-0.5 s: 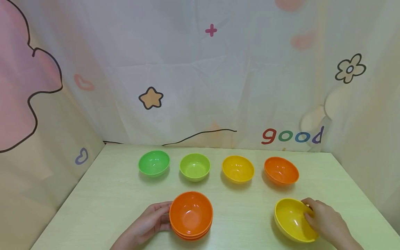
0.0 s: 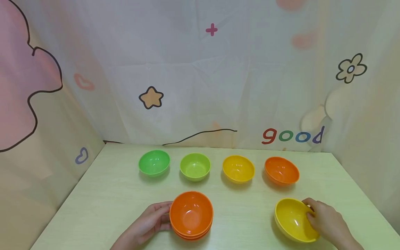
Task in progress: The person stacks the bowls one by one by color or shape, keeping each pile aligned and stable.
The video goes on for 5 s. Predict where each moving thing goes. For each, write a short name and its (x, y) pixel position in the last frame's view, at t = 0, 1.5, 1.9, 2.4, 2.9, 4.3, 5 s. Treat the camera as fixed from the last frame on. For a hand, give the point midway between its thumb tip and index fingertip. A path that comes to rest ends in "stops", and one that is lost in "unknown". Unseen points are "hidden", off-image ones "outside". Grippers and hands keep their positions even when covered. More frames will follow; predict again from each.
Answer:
yellow plastic bowl: (296, 221) (293, 220) (289, 217) (282, 213) (273, 208) (241, 196) (219, 192)
right hand: (299, 204) (296, 202) (292, 200) (284, 196) (277, 192) (246, 178) (225, 173)

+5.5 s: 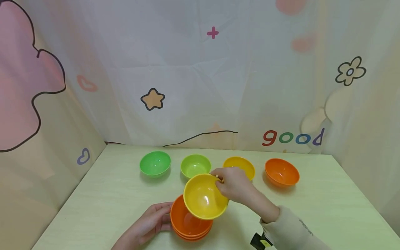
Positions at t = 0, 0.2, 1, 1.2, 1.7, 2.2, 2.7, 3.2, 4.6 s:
yellow plastic bowl: (206, 197) (201, 199) (194, 206) (192, 206) (192, 209) stops
right hand: (213, 176) (209, 177) (203, 183) (202, 184) (201, 187) stops

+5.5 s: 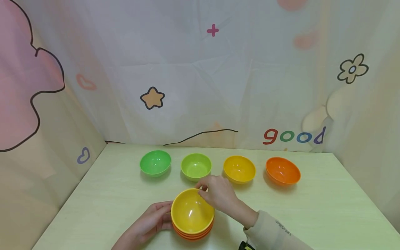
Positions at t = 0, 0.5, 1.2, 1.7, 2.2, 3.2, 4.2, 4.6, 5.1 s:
left hand: (181, 199) (181, 199) (181, 199) (181, 199) (181, 199) (180, 199) (150, 177) (143, 166) (143, 159)
right hand: (198, 186) (199, 184) (207, 182) (207, 189) (207, 192) stops

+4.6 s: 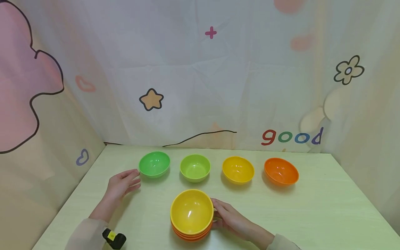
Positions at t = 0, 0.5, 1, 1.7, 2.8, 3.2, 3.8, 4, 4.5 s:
green plastic bowl: (154, 165) (154, 165) (155, 165) (155, 164) (152, 165) (156, 166) (165, 168) (168, 169) (179, 179)
left hand: (142, 167) (142, 161) (145, 160) (147, 160) (145, 161) (148, 160) (159, 158) (163, 158) (173, 164)

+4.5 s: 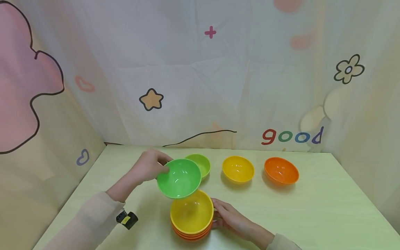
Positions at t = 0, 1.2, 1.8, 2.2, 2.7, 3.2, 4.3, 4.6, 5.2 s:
green plastic bowl: (179, 178) (191, 204) (192, 206) stops
left hand: (173, 164) (185, 186) stops

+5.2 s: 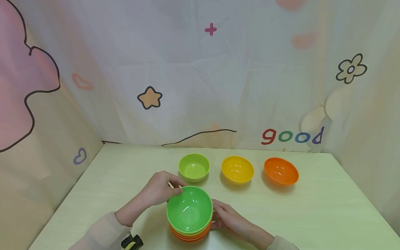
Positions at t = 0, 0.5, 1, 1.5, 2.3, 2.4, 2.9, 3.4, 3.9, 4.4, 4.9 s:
lime green plastic bowl: (194, 167) (194, 167) (194, 167) (194, 167) (194, 168) (194, 168) (194, 168) (194, 169) (193, 168) (186, 167) (180, 166)
left hand: (186, 186) (186, 181) (180, 167) (180, 159) (185, 161) (184, 160) (185, 162) (184, 162) (183, 162) (176, 160) (172, 159)

